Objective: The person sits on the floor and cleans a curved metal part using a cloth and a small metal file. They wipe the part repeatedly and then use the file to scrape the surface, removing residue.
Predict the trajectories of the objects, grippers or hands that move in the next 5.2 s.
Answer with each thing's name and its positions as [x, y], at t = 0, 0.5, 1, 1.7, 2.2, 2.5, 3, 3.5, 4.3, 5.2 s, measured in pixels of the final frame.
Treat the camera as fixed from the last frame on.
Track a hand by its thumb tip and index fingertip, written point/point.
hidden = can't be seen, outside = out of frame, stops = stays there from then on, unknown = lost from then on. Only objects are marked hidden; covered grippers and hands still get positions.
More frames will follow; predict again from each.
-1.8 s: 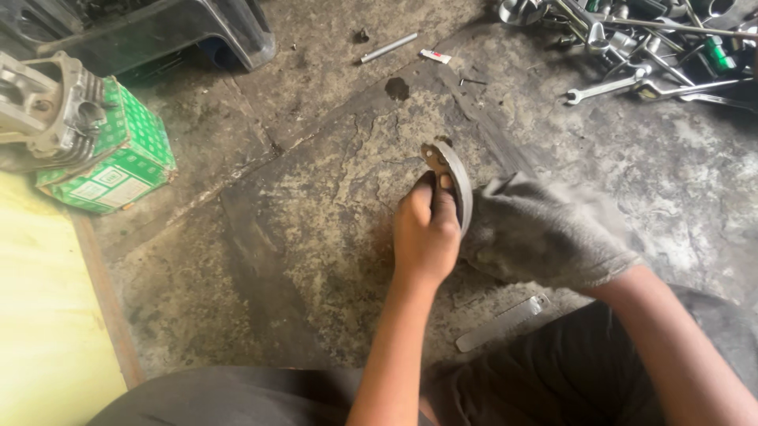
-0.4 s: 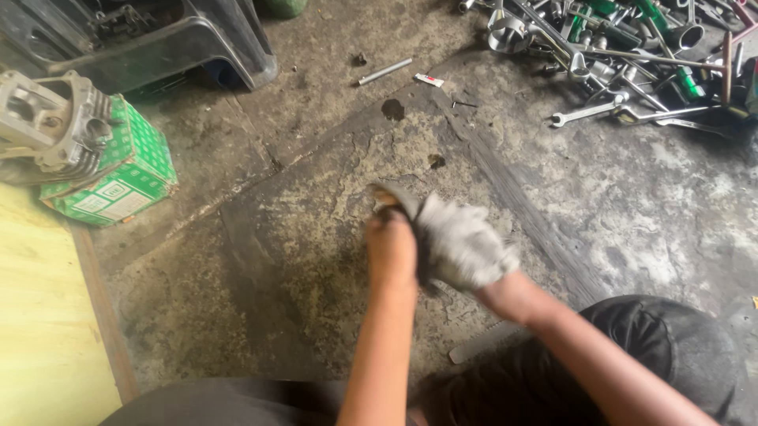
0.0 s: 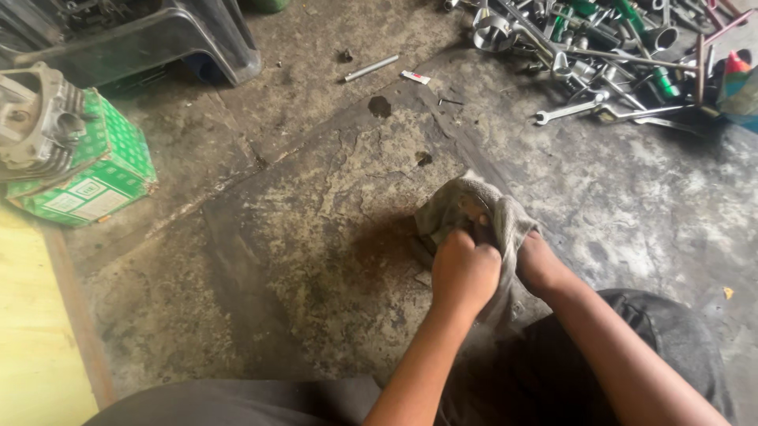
curved metal brake shoe: [476, 215] [404, 200] [368, 217] [531, 230] [429, 204] [480, 225] [455, 213] [466, 218] [415, 201] [387, 203]
grey cloth rag: [488, 213] [455, 233] [425, 245] [553, 215] [567, 226] [569, 225] [516, 219] [496, 224] [528, 271] [468, 408]
small dark file: [420, 252] [420, 252] [420, 252] [420, 252] [420, 252] [420, 252] [420, 252] [420, 252] [420, 252] [424, 267]
left hand: [479, 245]/[480, 245] [414, 210]/[436, 223] [364, 214]/[387, 207] [504, 222]/[528, 243] [407, 203]/[438, 192] [442, 210]/[497, 210] [435, 197]/[453, 192] [449, 193]/[481, 196] [389, 196]/[410, 186] [361, 190]/[377, 181]
right hand: [494, 226]/[480, 223] [454, 255]/[434, 248] [425, 282]/[402, 262] [596, 189]/[558, 180] [664, 220]/[589, 192] [661, 215]/[593, 192] [548, 191]/[526, 184] [495, 220]/[482, 188] [543, 245]/[504, 239] [433, 278]/[445, 259]

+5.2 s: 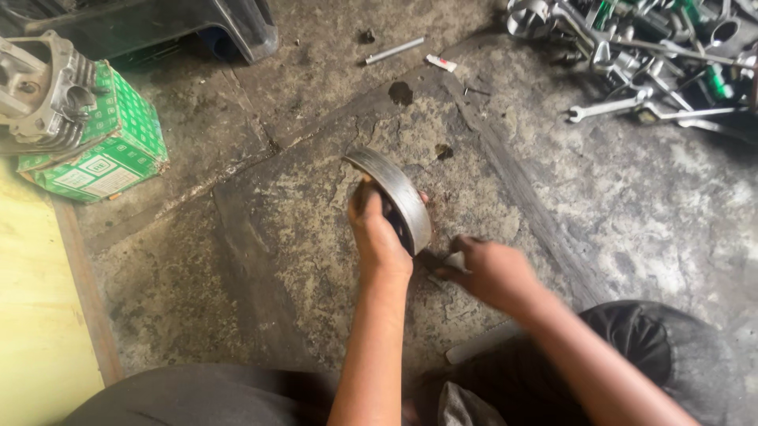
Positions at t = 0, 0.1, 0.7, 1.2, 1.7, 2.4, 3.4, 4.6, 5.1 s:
curved metal brake shoe: [399, 195] [414, 197] [436, 205] [383, 207] [382, 216] [424, 192] [492, 226] [500, 224] [504, 224]
small dark file: [436, 265] [438, 267] [464, 242] [470, 216] [450, 229] [482, 207] [515, 190] [521, 202] [524, 193]
left hand: [372, 181]/[389, 172] [385, 181]/[406, 176] [407, 178]/[422, 187] [352, 210]/[369, 188] [349, 216]/[369, 203] [416, 200]/[419, 168] [471, 254]/[469, 229] [486, 254]/[482, 229] [494, 255]/[487, 235]
right hand: [445, 275]/[459, 255] [432, 277]/[444, 257] [449, 253]/[458, 241] [459, 220]/[456, 203] [453, 236]/[455, 236] [489, 202]/[471, 190] [504, 200]/[498, 187] [527, 213]/[509, 191] [538, 191]/[521, 198]

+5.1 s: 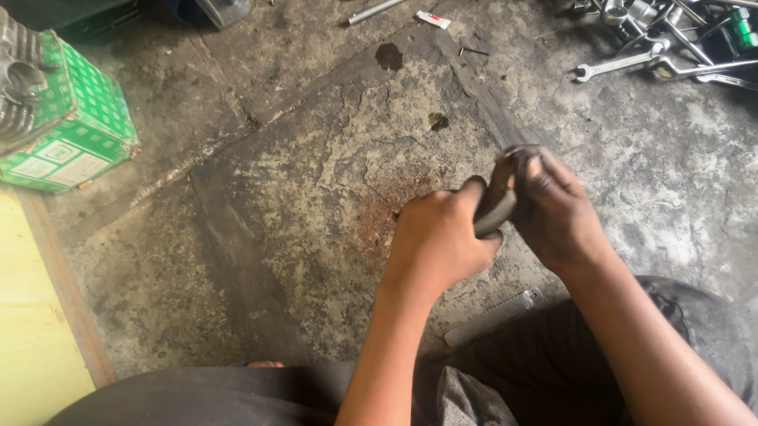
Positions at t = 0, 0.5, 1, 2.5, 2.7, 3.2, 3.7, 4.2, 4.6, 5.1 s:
curved metal brake shoe: [499, 201] [485, 185] [437, 182] [419, 227] [426, 216] [420, 211] [423, 214] [425, 213] [432, 219] [423, 214]
small dark file: [523, 169] [569, 118] [477, 161] [447, 224] [443, 231] [433, 236] [437, 239] [435, 242] [476, 191] [442, 220]
left hand: [488, 236]/[480, 213] [506, 213]/[479, 212] [422, 181]/[406, 181] [411, 288]/[399, 207] [396, 268]/[421, 192] [430, 258]/[422, 169] [436, 278]/[422, 179] [429, 266]/[430, 173] [443, 275]/[426, 175] [441, 278]/[421, 175]
right hand: [537, 164]/[517, 172] [572, 119]/[545, 130] [483, 155]/[474, 169] [447, 232]/[452, 220] [431, 242]/[438, 231] [427, 242]/[426, 221] [431, 241]/[435, 228] [431, 241]/[435, 233] [464, 192]/[477, 190] [436, 228]/[442, 210]

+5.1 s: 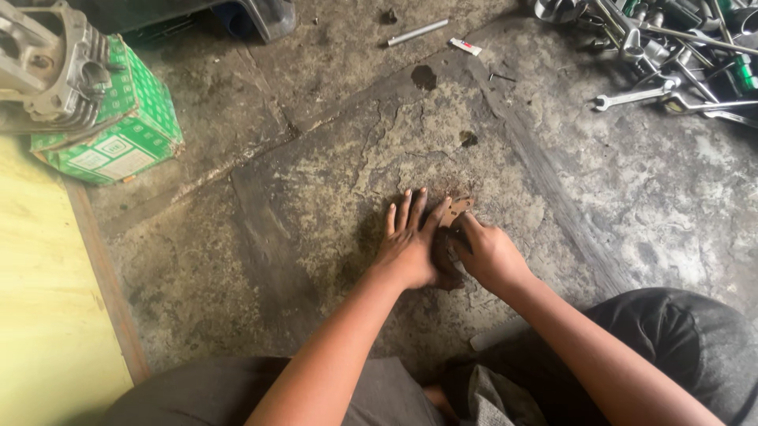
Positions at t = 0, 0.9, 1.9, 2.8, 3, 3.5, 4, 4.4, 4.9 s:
small dark file: [459, 238] [458, 246] [460, 242] [470, 219] [451, 246] [452, 253] [459, 243] [480, 212] [478, 213]
right hand: [454, 245]/[459, 228] [448, 244]/[453, 240] [449, 242]/[452, 238] [456, 220]/[466, 217] [440, 249]/[450, 240] [440, 253]/[446, 239] [449, 242]/[457, 233] [469, 208]/[474, 208] [465, 211]/[472, 209]

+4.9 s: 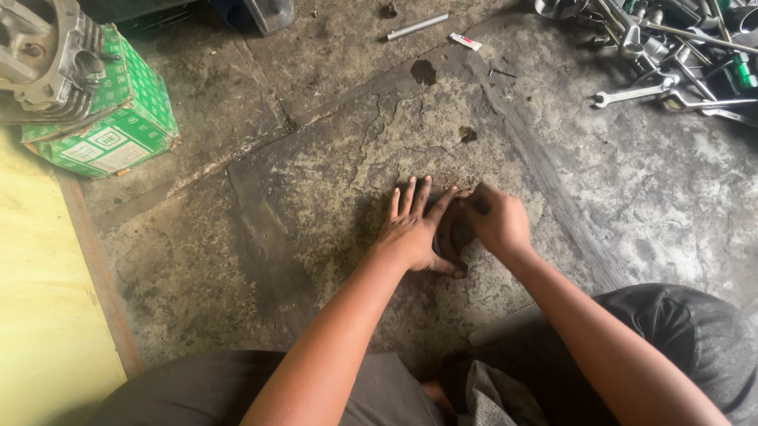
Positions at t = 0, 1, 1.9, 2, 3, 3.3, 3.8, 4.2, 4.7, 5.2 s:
curved metal brake shoe: [445, 231] [451, 216] [458, 223] stops
small dark file: [478, 205] [463, 235] [507, 203] [488, 222] [467, 232] [474, 243] [478, 241] [473, 235] [475, 253] [477, 251]
left hand: [456, 279]/[449, 187] [459, 274]/[456, 182] [452, 272]/[471, 189] [443, 260]/[468, 192] [437, 250]/[471, 203] [440, 249]/[471, 202] [439, 250]/[468, 200] [442, 249]/[471, 196] [442, 254]/[466, 197] [453, 250]/[473, 191]
right hand: [465, 203]/[472, 201] [455, 231]/[464, 229] [497, 210]/[497, 199] [485, 226]/[480, 221] [461, 243]/[463, 233] [461, 255]/[464, 246] [463, 249]/[461, 236] [465, 240]/[466, 240] [464, 261]/[469, 257] [463, 253]/[471, 248]

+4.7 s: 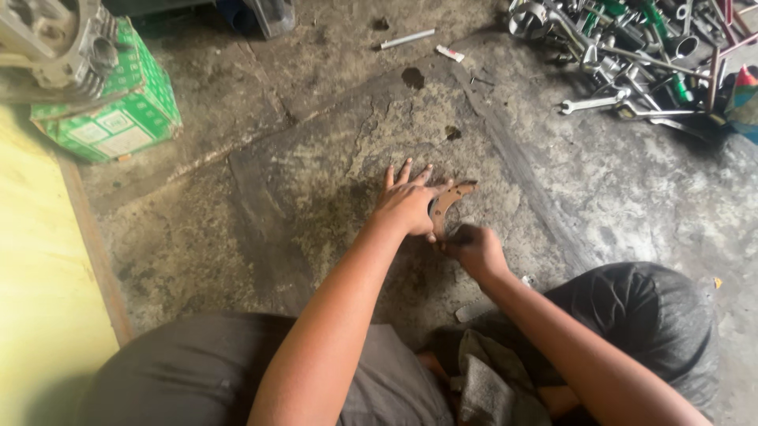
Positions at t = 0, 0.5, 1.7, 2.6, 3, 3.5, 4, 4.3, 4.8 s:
small dark file: [457, 239] [459, 236] [456, 222] [455, 226] [459, 246] [453, 211] [457, 249] [456, 234] [451, 212]
left hand: [428, 237]/[449, 187] [438, 235]/[454, 182] [434, 238]/[455, 183] [433, 226]/[455, 178] [440, 238]/[453, 182] [434, 234]/[456, 181] [428, 227]/[452, 184] [436, 228]/[454, 176] [431, 221]/[455, 172]
right hand: [448, 246]/[452, 243] [447, 237]/[454, 233] [444, 229]/[452, 227] [441, 228]/[453, 226] [445, 236]/[456, 237] [449, 217]/[456, 216] [444, 233]/[454, 236] [444, 231]/[457, 234] [440, 215]/[449, 214]

